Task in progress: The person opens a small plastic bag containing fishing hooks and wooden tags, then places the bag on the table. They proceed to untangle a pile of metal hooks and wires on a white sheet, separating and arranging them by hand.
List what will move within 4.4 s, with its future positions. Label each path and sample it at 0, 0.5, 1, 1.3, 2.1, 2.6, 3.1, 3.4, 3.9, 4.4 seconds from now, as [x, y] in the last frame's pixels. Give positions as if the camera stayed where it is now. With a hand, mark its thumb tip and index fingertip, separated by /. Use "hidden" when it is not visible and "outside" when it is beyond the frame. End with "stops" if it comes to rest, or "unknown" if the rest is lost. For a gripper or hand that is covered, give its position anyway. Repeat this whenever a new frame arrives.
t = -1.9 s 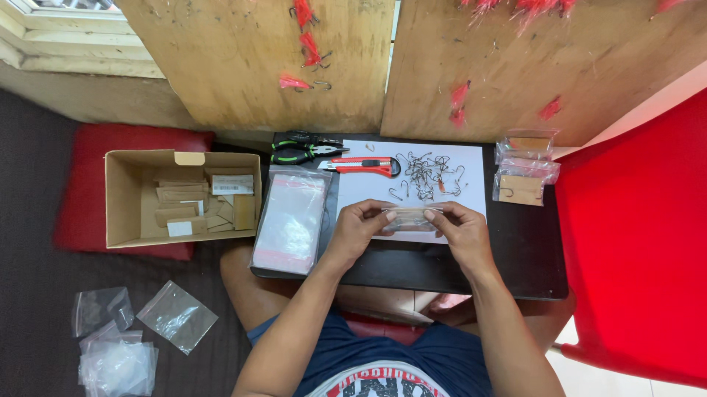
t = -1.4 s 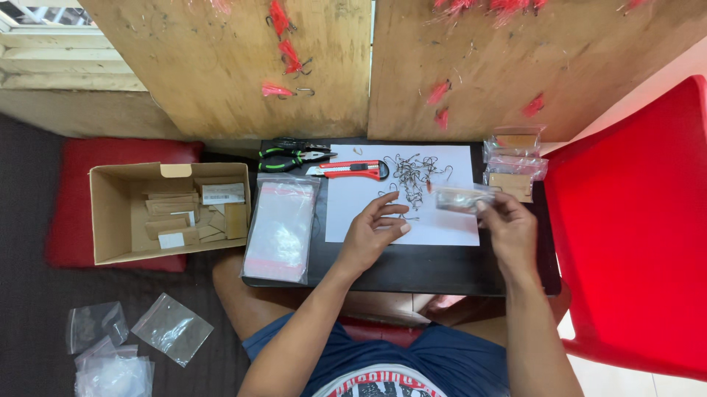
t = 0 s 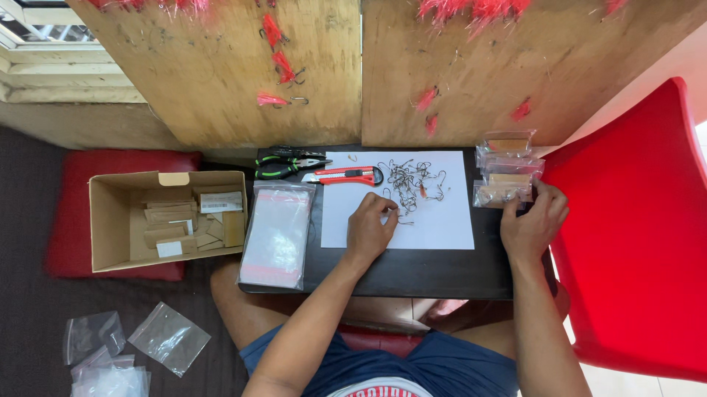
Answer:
tangle of metal fishing hooks and wires: [410, 182] [410, 182] [397, 192] [398, 187] [402, 186] [421, 185] [426, 183] [430, 189] [431, 191] [424, 190]
left hand: [395, 211]/[395, 208] [363, 195]/[366, 197] [353, 190]/[354, 192] [343, 188]/[344, 190] [346, 190]/[348, 192] [350, 190]/[351, 191] [370, 211]/[377, 205] [371, 195]/[371, 185] [374, 173]/[381, 166] [385, 183]/[383, 185]
right hand: [515, 199]/[535, 181] [508, 202]/[523, 182] [378, 230]/[386, 208] [403, 213]/[400, 208] [410, 202]/[407, 182] [429, 193]/[429, 180] [436, 188]/[440, 178] [440, 196]/[444, 185] [438, 197]/[442, 186] [435, 193]/[438, 183]

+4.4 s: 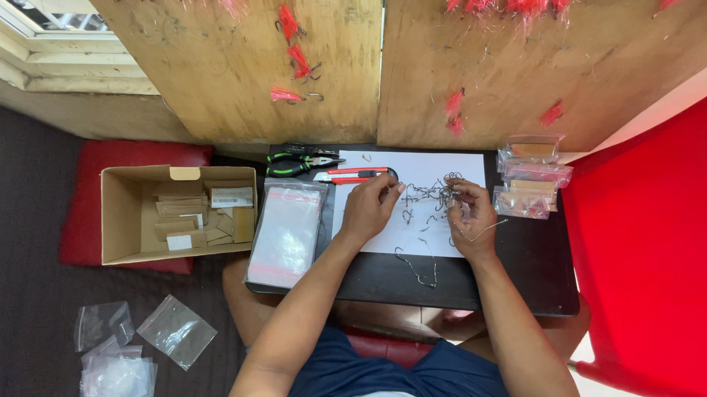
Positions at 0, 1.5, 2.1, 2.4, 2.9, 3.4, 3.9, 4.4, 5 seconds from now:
tangle of metal fishing hooks and wires: [440, 194] [423, 177] [415, 190] [415, 189] [415, 194] [414, 194] [416, 193] [415, 192] [424, 188]
left hand: [400, 186]/[397, 188] [391, 168]/[390, 168] [390, 166]/[391, 166] [393, 163]/[395, 162] [398, 164]/[399, 162] [399, 163]/[401, 163] [405, 168]/[406, 168] [401, 168]/[404, 161] [393, 167]/[392, 168]
right hand: [452, 199]/[456, 189] [433, 178]/[435, 164] [430, 177]/[428, 169] [413, 167]/[410, 160] [416, 178]/[409, 174] [413, 173]/[408, 171] [417, 167]/[408, 157] [418, 175]/[418, 171] [432, 160]/[434, 159]

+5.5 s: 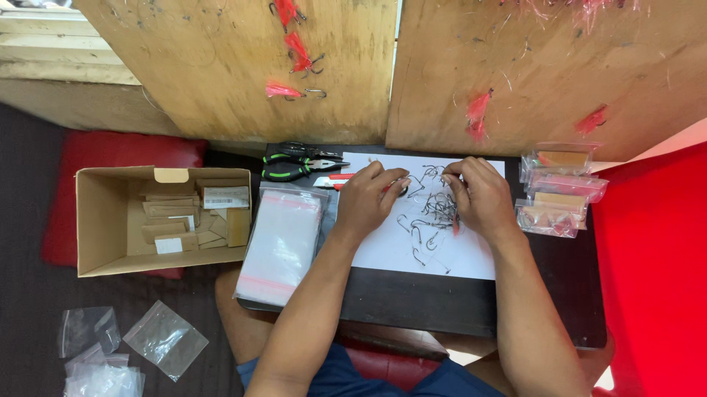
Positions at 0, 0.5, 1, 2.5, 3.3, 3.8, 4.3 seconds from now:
left hand: [405, 179]/[405, 172] [423, 187]/[422, 179] [412, 177]/[409, 177] [416, 181]/[419, 183] [416, 175]/[418, 176] [407, 174]/[410, 173] [404, 174]/[406, 174]
right hand: [445, 173]/[446, 175] [434, 179]/[434, 177] [440, 183]/[439, 167] [434, 188]/[435, 181] [434, 188]/[435, 182] [440, 183]/[440, 168] [436, 176]/[433, 171]

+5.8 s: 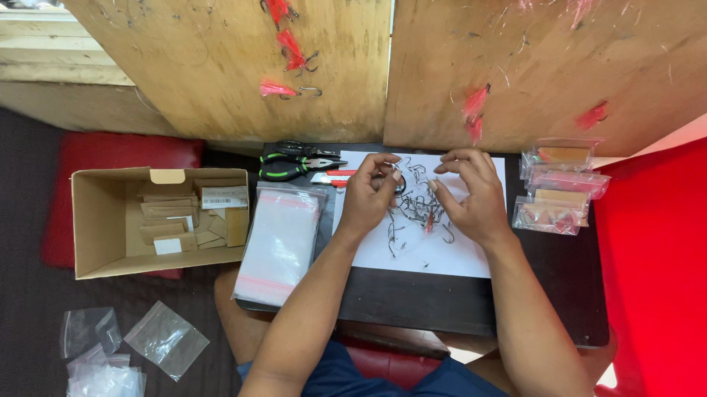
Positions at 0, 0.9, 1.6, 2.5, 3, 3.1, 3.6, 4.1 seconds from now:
tangle of metal fishing hooks and wires: [419, 205] [417, 197] [415, 196] [418, 188] [421, 188] [421, 185] [417, 185] [423, 190]
left hand: [396, 176]/[399, 162] [401, 184]/[398, 148] [398, 186]/[402, 150] [390, 180]/[396, 147] [382, 175]/[383, 143] [387, 179]/[388, 145] [404, 197]/[405, 153] [400, 193]/[403, 151]
right hand: [434, 179]/[436, 172] [423, 190]/[422, 188] [428, 186]/[425, 184] [429, 190]/[427, 184] [433, 189]/[429, 183] [433, 187]/[432, 182] [430, 195]/[431, 184] [445, 189]/[441, 179]

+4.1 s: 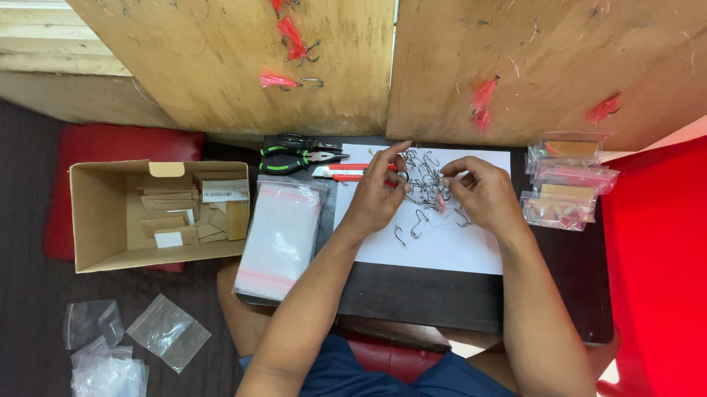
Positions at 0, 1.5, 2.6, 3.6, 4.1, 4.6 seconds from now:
left hand: [402, 187]/[406, 144] [404, 192]/[415, 148] [413, 194]/[419, 147] [412, 197]/[424, 154] [427, 185]/[438, 167] [423, 186]/[426, 170]

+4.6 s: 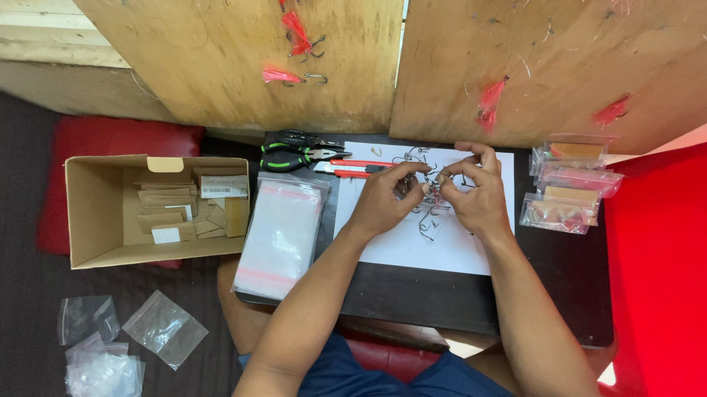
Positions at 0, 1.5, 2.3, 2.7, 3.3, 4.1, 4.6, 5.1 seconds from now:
tangle of metal fishing hooks and wires: [430, 191] [425, 191] [426, 189] [427, 189] [425, 183] [420, 184] [415, 187] [424, 181]
left hand: [427, 187]/[430, 170] [424, 186]/[425, 175] [423, 184]/[426, 168] [420, 179]/[423, 152] [416, 185]/[417, 176] [398, 175]/[410, 170] [393, 175]/[407, 156] [390, 177]/[409, 164]
right hand: [443, 181]/[443, 178] [439, 183]/[439, 179] [440, 177]/[440, 173] [442, 181]/[443, 176] [432, 180]/[434, 180] [439, 177]/[438, 174] [426, 191]/[428, 181] [449, 184]/[450, 178]

